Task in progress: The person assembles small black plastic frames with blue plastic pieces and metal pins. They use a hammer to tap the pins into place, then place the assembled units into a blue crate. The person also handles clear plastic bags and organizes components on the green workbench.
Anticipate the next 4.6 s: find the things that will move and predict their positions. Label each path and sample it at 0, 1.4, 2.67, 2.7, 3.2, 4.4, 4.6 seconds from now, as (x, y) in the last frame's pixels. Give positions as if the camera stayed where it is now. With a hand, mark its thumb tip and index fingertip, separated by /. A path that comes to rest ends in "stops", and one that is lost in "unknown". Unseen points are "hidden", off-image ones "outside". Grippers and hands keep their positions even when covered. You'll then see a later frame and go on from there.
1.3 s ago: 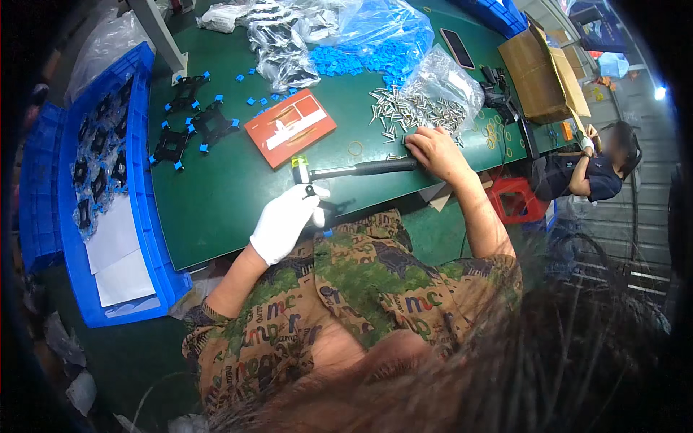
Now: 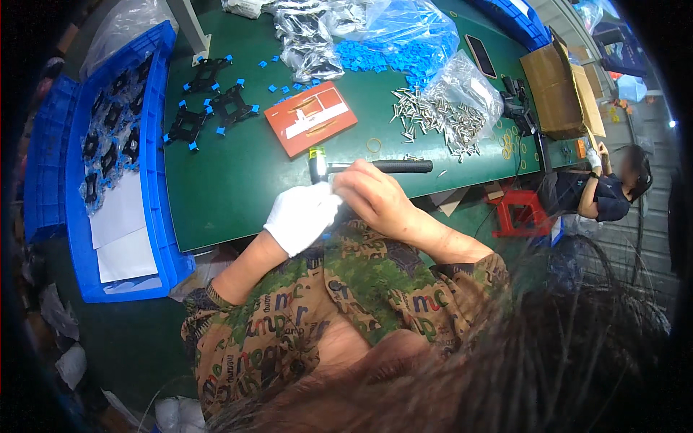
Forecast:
black plastic X-shaped frame: (330, 222) (341, 233) (338, 222) (338, 221) (325, 224) (344, 237) (346, 240)
small blue plastic clip: hidden hidden hidden hidden (308, 157) (344, 220) (347, 223)
left hand: (333, 199)/(334, 200) (334, 214)/(345, 222) (336, 205)/(341, 208) (336, 206)/(341, 208) (326, 216)/(334, 211) (342, 238)/(337, 238) (340, 245)/(338, 242)
right hand: (343, 194)/(340, 187) (346, 202)/(336, 195) (292, 93)/(269, 90) (293, 93)/(271, 90) (314, 162)/(314, 158) (354, 227)/(360, 222) (355, 232)/(361, 226)

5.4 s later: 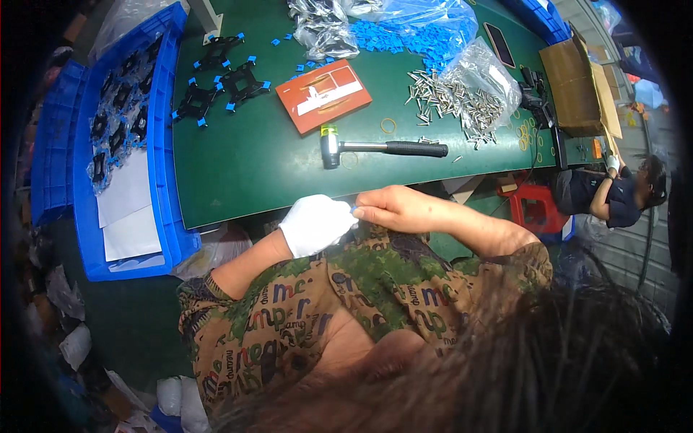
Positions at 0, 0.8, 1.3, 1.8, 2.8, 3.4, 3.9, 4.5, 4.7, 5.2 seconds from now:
black plastic X-shaped frame: (355, 224) (346, 181) (356, 199) (361, 192) (345, 175) (345, 170) (349, 174) (341, 185) (340, 186) (352, 205)
metal pin: hidden hidden hidden hidden hidden hidden (384, 107) (345, 156) (342, 157) (341, 179)
left hand: (352, 225)/(344, 228) (316, 173)/(343, 172) (336, 186)/(357, 191) (343, 205)/(367, 176) (341, 168)/(354, 156) (336, 161)/(347, 145) (339, 164)/(353, 150) (349, 169)/(355, 164) (346, 169)/(354, 164) (344, 187)/(357, 196)
right hand: (357, 216)/(370, 221) (422, 65)/(423, 60) (427, 61)/(428, 57) (416, 68)/(417, 63) (385, 108)/(380, 99) (392, 109)/(386, 100) (388, 109)/(389, 103) (357, 171)/(355, 162) (352, 172)/(350, 163) (351, 176)/(339, 164)

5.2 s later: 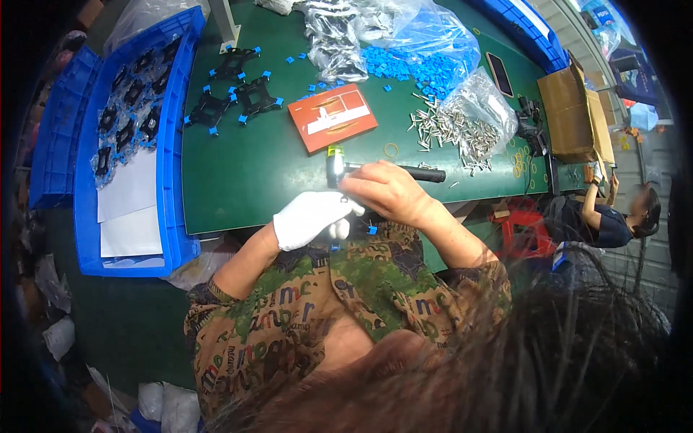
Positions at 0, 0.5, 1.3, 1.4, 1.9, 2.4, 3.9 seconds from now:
left hand: (347, 207)/(358, 216) (345, 213)/(358, 219) (342, 208)/(352, 219) (343, 208)/(354, 218) (343, 207)/(355, 218) (351, 225)/(353, 234) (357, 226)/(352, 239)
right hand: (354, 197)/(344, 184) (358, 202)/(344, 192) (377, 162)/(369, 152) (396, 115)/(393, 107) (386, 90)/(386, 83) (355, 212)/(351, 205) (366, 213)/(371, 207)

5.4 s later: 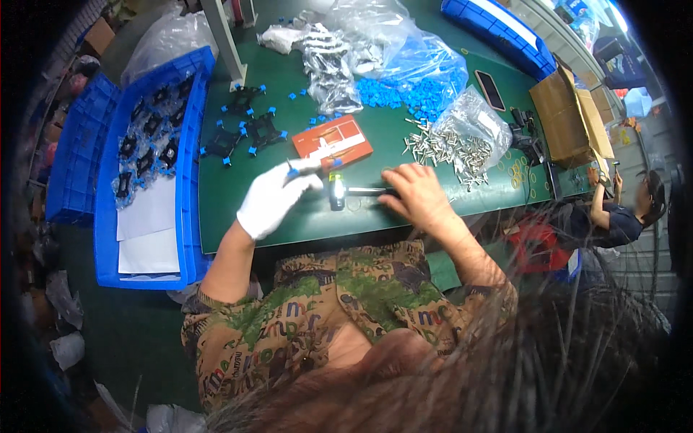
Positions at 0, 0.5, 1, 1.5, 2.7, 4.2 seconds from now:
black plastic X-shaped frame: (313, 167) (344, 134) (343, 132) (323, 133) (341, 135) (249, 156)
yellow-tipped hammer with black handle: (377, 192) (416, 169) (386, 134) (410, 139) (428, 96) (382, 188)
left hand: (305, 180)/(314, 167) (336, 138)/(341, 130) (342, 138)/(345, 135) (327, 134)/(328, 119) (341, 138)/(329, 130) (255, 149)/(253, 143)
right hand: (385, 197)/(388, 178) (413, 185)/(417, 172) (396, 150)/(393, 129) (411, 158)/(415, 137) (415, 122)/(418, 98) (372, 119)/(376, 113)

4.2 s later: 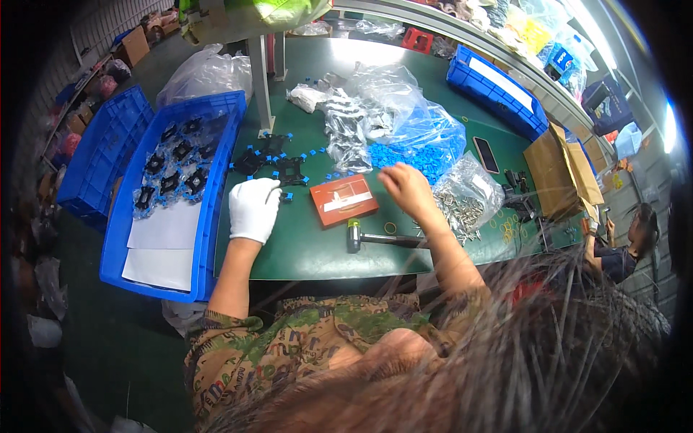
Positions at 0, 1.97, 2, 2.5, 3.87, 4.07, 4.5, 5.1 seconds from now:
bundle of bagged black frames: (350, 155) (311, 169) (312, 169) (320, 166) (290, 241) (286, 250) (306, 243) (296, 235)
left hand: (278, 191)/(277, 186) (303, 159)/(320, 146) (302, 158)/(321, 142) (312, 160)/(326, 152) (288, 238)/(282, 227) (289, 251)/(284, 234) (313, 226)/(326, 226) (283, 242)/(273, 230)
right hand: (381, 178)/(384, 174) (319, 186)/(323, 180) (322, 189)/(327, 183) (365, 149)/(364, 166) (423, 212)/(428, 209) (417, 224)/(418, 208) (390, 226)/(389, 218) (317, 226)/(325, 224)

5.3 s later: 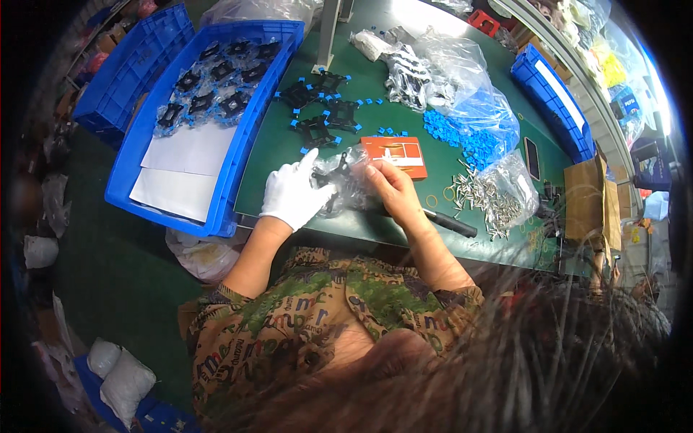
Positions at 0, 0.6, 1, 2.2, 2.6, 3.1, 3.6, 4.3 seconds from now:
black plastic X-shaped frame: (331, 175) (304, 165) (338, 178) (380, 215) (386, 216) (385, 217) (383, 228) (383, 247)
small clear plastic bag: (351, 174) (458, 131) (439, 97) hidden hidden hidden hidden hidden
metal pin: hidden hidden hidden hidden (469, 189) (402, 205) (391, 213) hidden
left hand: (330, 189)/(314, 152) (303, 166)/(303, 162) (332, 179)/(338, 169) (374, 205)/(386, 200) (380, 206)/(391, 201) (391, 215)/(396, 207) (386, 222)/(392, 226) (383, 231)/(387, 242)
right hand: (365, 170)/(358, 169) (492, 134)/(492, 135) (454, 103)/(449, 102) (466, 200)/(472, 189) (469, 193)/(471, 189) (403, 216)/(410, 207) (401, 212)/(401, 199) (390, 227)/(388, 217)

